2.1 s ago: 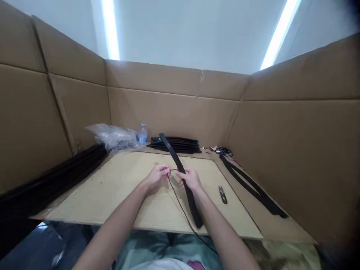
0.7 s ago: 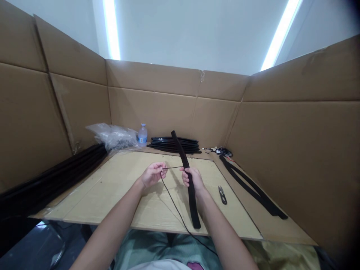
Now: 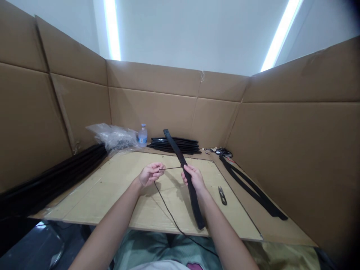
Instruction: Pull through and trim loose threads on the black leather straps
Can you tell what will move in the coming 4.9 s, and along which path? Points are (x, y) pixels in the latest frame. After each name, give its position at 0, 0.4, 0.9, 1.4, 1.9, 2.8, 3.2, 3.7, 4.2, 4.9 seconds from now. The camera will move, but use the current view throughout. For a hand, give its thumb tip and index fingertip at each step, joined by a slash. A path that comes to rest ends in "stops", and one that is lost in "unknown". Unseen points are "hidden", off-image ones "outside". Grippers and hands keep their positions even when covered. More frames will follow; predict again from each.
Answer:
long black leather strap: (185, 167) (180, 168) (178, 168) (177, 171) stops
thin black cord: (172, 215) (179, 216) (189, 215) (184, 216) (180, 218) stops
left hand: (161, 171)/(161, 170) (173, 182)/(178, 179) (175, 172)/(176, 174) (176, 171)/(173, 172) (176, 171)/(174, 177) (176, 171)/(175, 176) (175, 170)/(174, 174) (175, 171)/(175, 174) (174, 169)/(173, 174) (173, 170)/(170, 176)
right hand: (185, 166)/(184, 170) (181, 168)/(179, 173) (178, 169)/(176, 172) (179, 169)/(176, 174) (178, 168)/(176, 176) (177, 169)/(175, 175) (177, 168)/(176, 176) (178, 167)/(177, 177) (179, 166)/(175, 177) (172, 175)/(173, 179)

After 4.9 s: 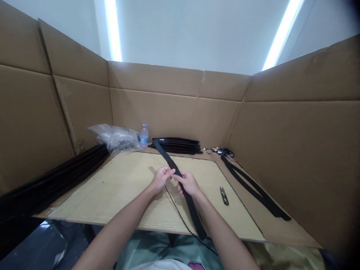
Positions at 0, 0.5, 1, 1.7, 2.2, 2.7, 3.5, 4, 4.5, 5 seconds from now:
long black leather strap: (176, 170) (175, 169) (174, 169) (166, 170) (160, 168) (161, 167) (160, 167) (158, 164) (158, 162) (151, 159)
thin black cord: (182, 218) (181, 216) (179, 217) (176, 217) (170, 217) (170, 217) (170, 217) (171, 217) (172, 217) (171, 214)
left hand: (174, 170)/(172, 176) (173, 169)/(171, 174) (171, 167)/(168, 172) (163, 163)/(159, 169) (158, 162)/(153, 168) unknown
right hand: (173, 175)/(175, 179) (174, 175)/(173, 177) (180, 170)/(176, 178) (175, 190)/(169, 184) (175, 185)/(177, 187) (177, 186)/(179, 187) (177, 180)/(180, 182) (179, 176)/(179, 180) (178, 180)/(179, 178) (199, 185)/(191, 164)

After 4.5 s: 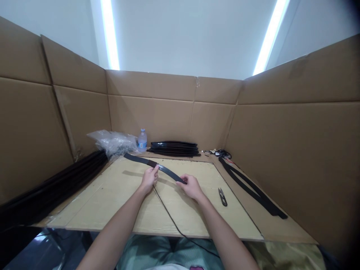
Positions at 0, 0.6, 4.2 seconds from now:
left hand: (159, 165)/(155, 172) (150, 162)/(149, 169) unknown
right hand: (177, 183)/(178, 181) (195, 187)/(187, 167) (158, 182)/(156, 175)

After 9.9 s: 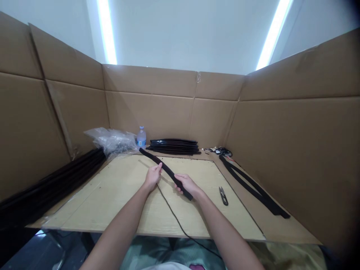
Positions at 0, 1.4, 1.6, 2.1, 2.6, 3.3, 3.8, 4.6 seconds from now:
thin black cord: (178, 221) hidden (172, 210) (171, 211) (171, 210) (170, 206) (173, 211) (178, 221)
right hand: (174, 175)/(174, 181) (172, 183)/(178, 180) (175, 174)/(179, 179) (173, 179)/(175, 179) (175, 173)/(177, 178) (171, 184)/(177, 181) (174, 175)/(177, 178) (172, 182)/(178, 179)

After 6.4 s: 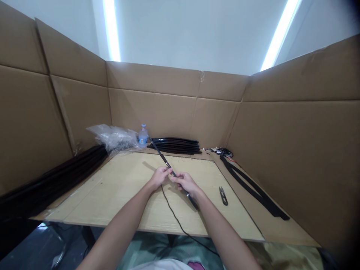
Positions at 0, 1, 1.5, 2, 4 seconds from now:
long black leather strap: (171, 170) (174, 170) (175, 170) (175, 171) (179, 170)
thin black cord: (178, 221) (181, 221) (183, 221) (182, 221) (194, 222)
left hand: (173, 169)/(170, 175) (177, 173)/(175, 179) (176, 172)/(172, 176) (176, 173)/(175, 180) (176, 172)/(177, 170)
right hand: (171, 178)/(175, 180) (176, 170)/(174, 175) (177, 169)/(175, 175) (176, 170)/(175, 176) (177, 172)/(174, 171)

